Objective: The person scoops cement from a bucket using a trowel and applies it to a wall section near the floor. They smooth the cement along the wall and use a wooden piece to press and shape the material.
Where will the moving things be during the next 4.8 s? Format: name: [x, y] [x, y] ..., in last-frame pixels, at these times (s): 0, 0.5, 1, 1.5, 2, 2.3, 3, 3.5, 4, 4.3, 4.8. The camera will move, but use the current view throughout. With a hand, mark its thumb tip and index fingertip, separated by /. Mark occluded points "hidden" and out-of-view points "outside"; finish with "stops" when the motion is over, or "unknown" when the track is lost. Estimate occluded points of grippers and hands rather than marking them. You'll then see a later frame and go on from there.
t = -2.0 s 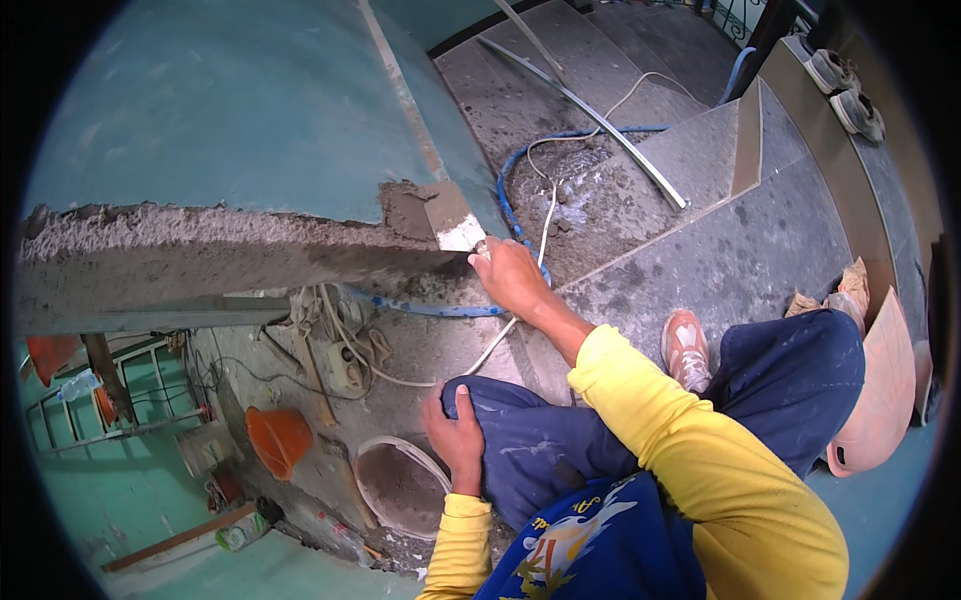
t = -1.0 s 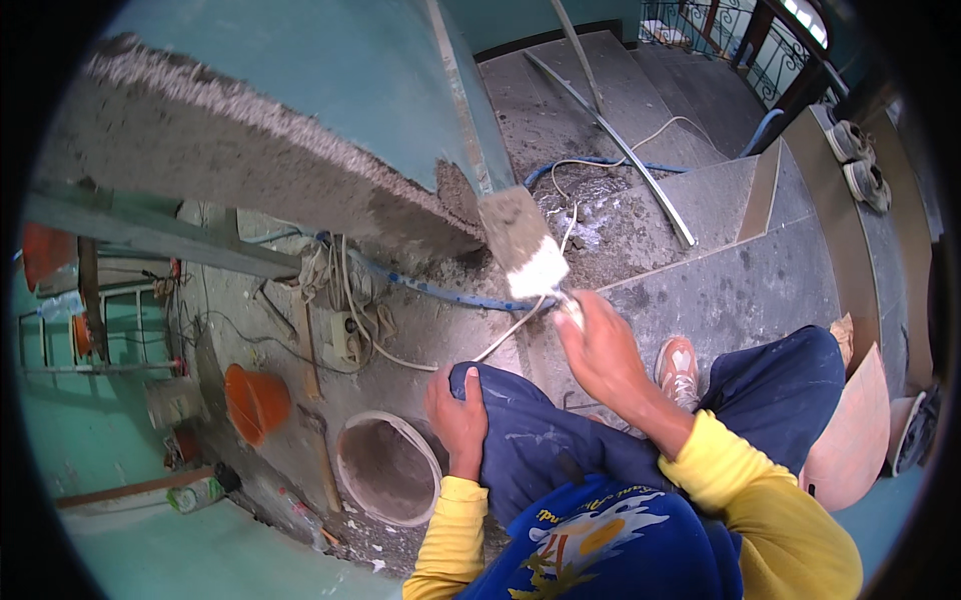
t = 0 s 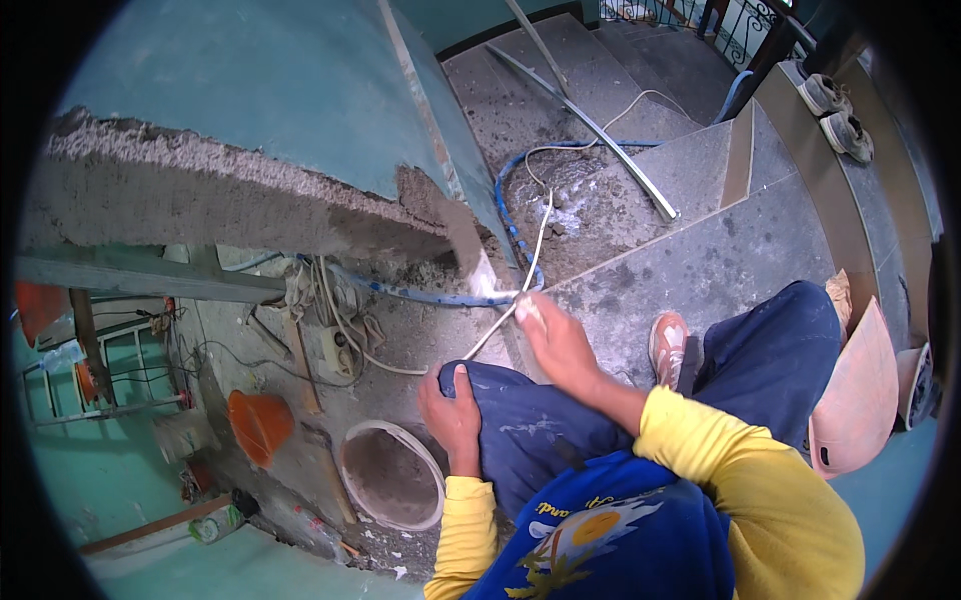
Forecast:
metal trowel with wooden handle: [485, 280] [480, 283] [484, 255] [473, 246] [444, 235] [444, 243] [461, 225] [452, 233] [470, 232] [452, 232] [447, 235]
right hand: [517, 321]/[522, 303] [505, 311]/[515, 292] [505, 284]/[513, 275] [497, 275]/[507, 263] [475, 257]/[486, 246] [474, 271]/[485, 262] [484, 256]/[497, 235] [475, 267]/[489, 243] [490, 261]/[502, 247] [479, 255]/[491, 241] [476, 260]/[487, 245]

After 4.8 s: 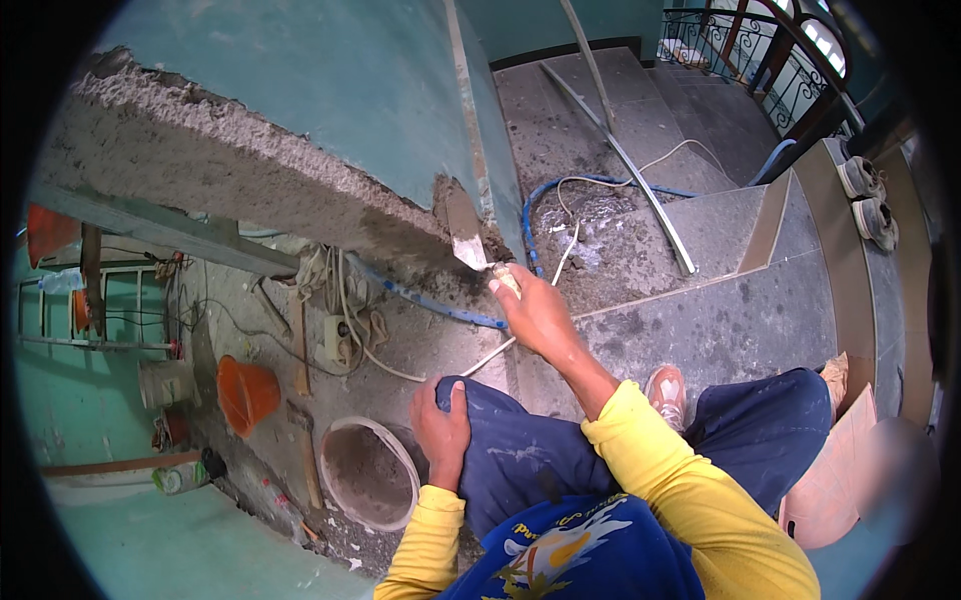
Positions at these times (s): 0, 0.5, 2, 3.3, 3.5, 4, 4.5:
metal trowel with wooden handle: [473, 252] [524, 283] [473, 246] [472, 263] [475, 291] [483, 254] [499, 273]
right hand: [497, 283]/[509, 270] [534, 304]/[539, 299] [502, 288]/[517, 261] [498, 302]/[510, 282] [501, 330]/[515, 307] [505, 287]/[516, 276] [515, 304]/[527, 292]

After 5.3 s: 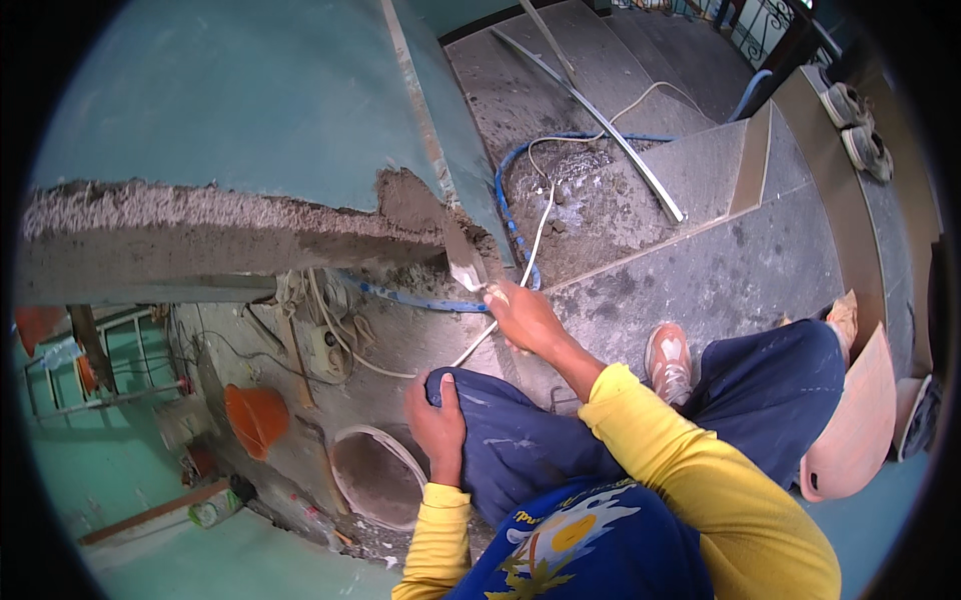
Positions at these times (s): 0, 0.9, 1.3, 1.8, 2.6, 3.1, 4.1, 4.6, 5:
metal trowel with wooden handle: [468, 276] [462, 244] [474, 252] [459, 257] [465, 254] [467, 259] [478, 269] [448, 254] [431, 264]
right hand: [486, 296]/[497, 293] [488, 261]/[489, 258] [499, 271]/[499, 266] [488, 280]/[497, 269] [489, 276]/[496, 264] [497, 280]/[501, 272] [503, 288]/[506, 280] [475, 276]/[477, 263] [468, 302]/[475, 273]

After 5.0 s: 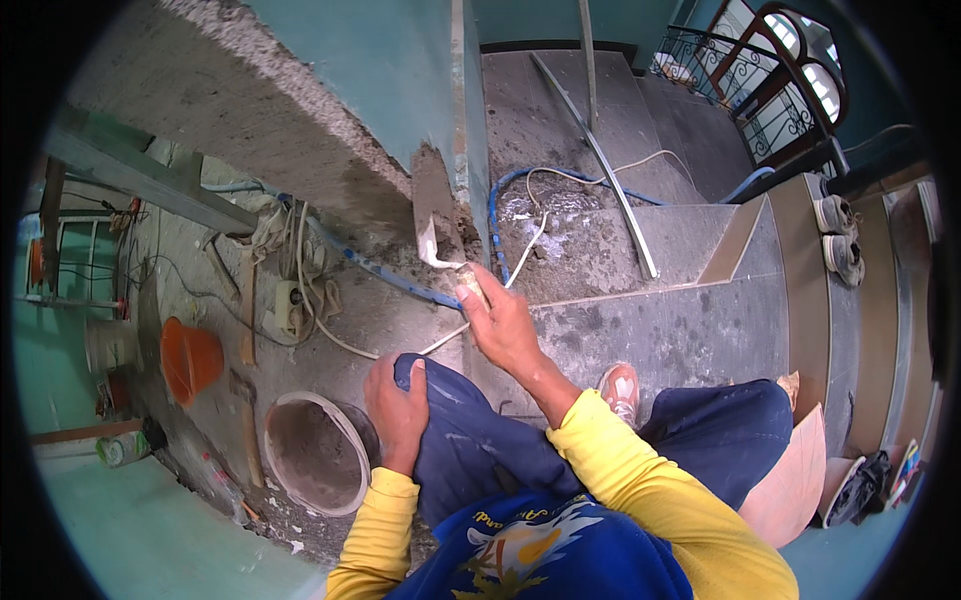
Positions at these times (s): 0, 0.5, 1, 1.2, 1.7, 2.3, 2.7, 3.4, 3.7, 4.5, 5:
metal trowel with wooden handle: [434, 247] [498, 279] [539, 270] [531, 276] [522, 272] [504, 244] [498, 243] [540, 293] [557, 283] [516, 320] [329, 423]
flat wooden board: [248, 310] [248, 310] [248, 310] [248, 310] [248, 310] [248, 310] [248, 310] [248, 310] [248, 310] [262, 301] [264, 444]
left hand: [416, 365]/[397, 354] [415, 367]/[394, 357] [415, 365]/[394, 355] [414, 367]/[394, 356] [417, 367]/[395, 357] [422, 364]/[399, 353] [422, 363]/[400, 353] [397, 375]/[385, 363] [304, 369]/[309, 361] [260, 350]/[256, 350] [280, 469]/[278, 458]
right hand: [462, 294]/[471, 269] [518, 302]/[513, 305] [539, 289]/[540, 294] [530, 298]/[536, 301] [529, 312]/[544, 299] [518, 277]/[527, 263] [519, 285]/[528, 266] [553, 316]/[561, 305] [570, 303]/[576, 304] [548, 360]/[557, 340] [360, 413]/[358, 392]

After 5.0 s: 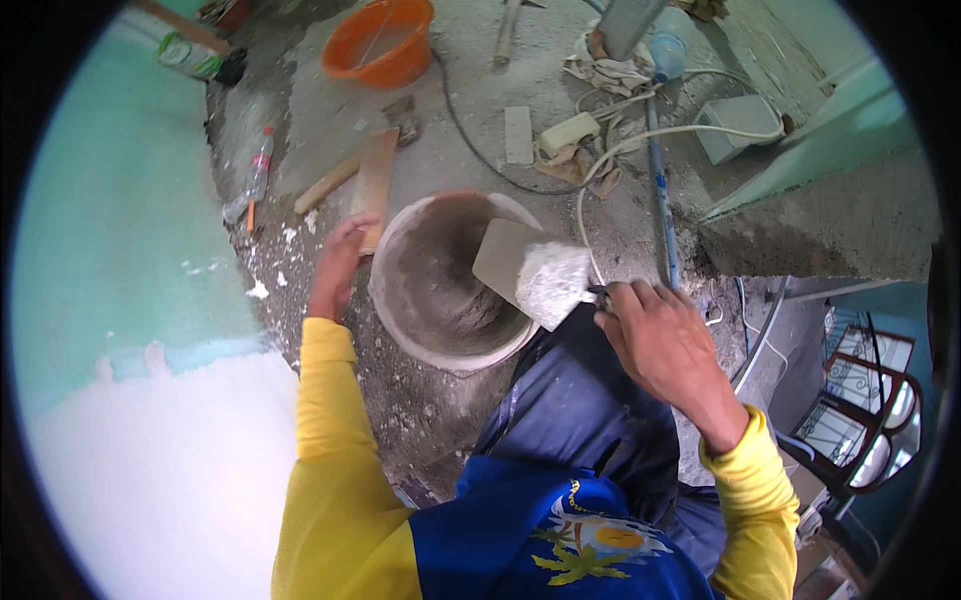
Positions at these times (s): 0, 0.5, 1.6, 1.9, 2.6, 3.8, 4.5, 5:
metal trowel with wooden handle: [553, 285] [508, 315] [738, 367] [758, 401] [750, 382] [728, 361] [710, 355] [709, 355]
flat wooden board: [372, 187] [374, 193] [561, 62] [599, 152] [725, 237] [702, 204] [711, 207] [713, 212]
pale cement bucket: [458, 280] [498, 278] [463, 284] stops
left hand: [363, 227]/[370, 214] [409, 229]/[409, 231] [561, 156]/[552, 131] [508, 156]/[514, 135] [740, 220]/[766, 226] [723, 257]/[704, 218] [728, 262]/[710, 224] [729, 267]/[714, 229]
right hand: [610, 322]/[623, 304] [553, 314]/[560, 305] [726, 406]/[712, 421] [734, 429]/[718, 438] [727, 396]/[712, 399] [707, 380]/[690, 380] [691, 376]/[677, 382] [688, 376]/[675, 382]

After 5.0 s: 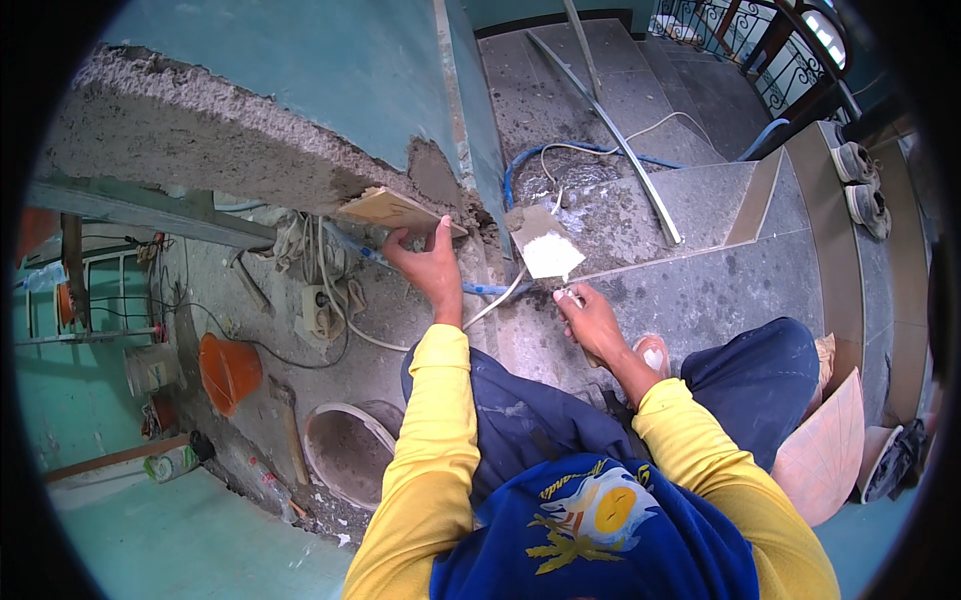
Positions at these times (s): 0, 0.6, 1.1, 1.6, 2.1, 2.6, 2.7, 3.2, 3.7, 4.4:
metal trowel with wooden handle: [553, 258] [546, 260] [539, 265] [498, 256] [477, 268] [481, 252] [480, 262] [494, 268] [491, 275] [483, 271]
left hand: [447, 220]/[404, 228] [440, 219]/[400, 229] [438, 223]/[401, 228] [429, 229]/[418, 239] [426, 229]/[427, 235] stops
right hand: [557, 294]/[564, 306] [552, 296]/[561, 306] [548, 299]/[559, 298] [519, 288]/[527, 273] [498, 301]/[505, 281] [508, 285]/[511, 268] [504, 294]/[508, 278] [512, 297]/[520, 282] [505, 304]/[514, 296] [492, 299]/[506, 291]

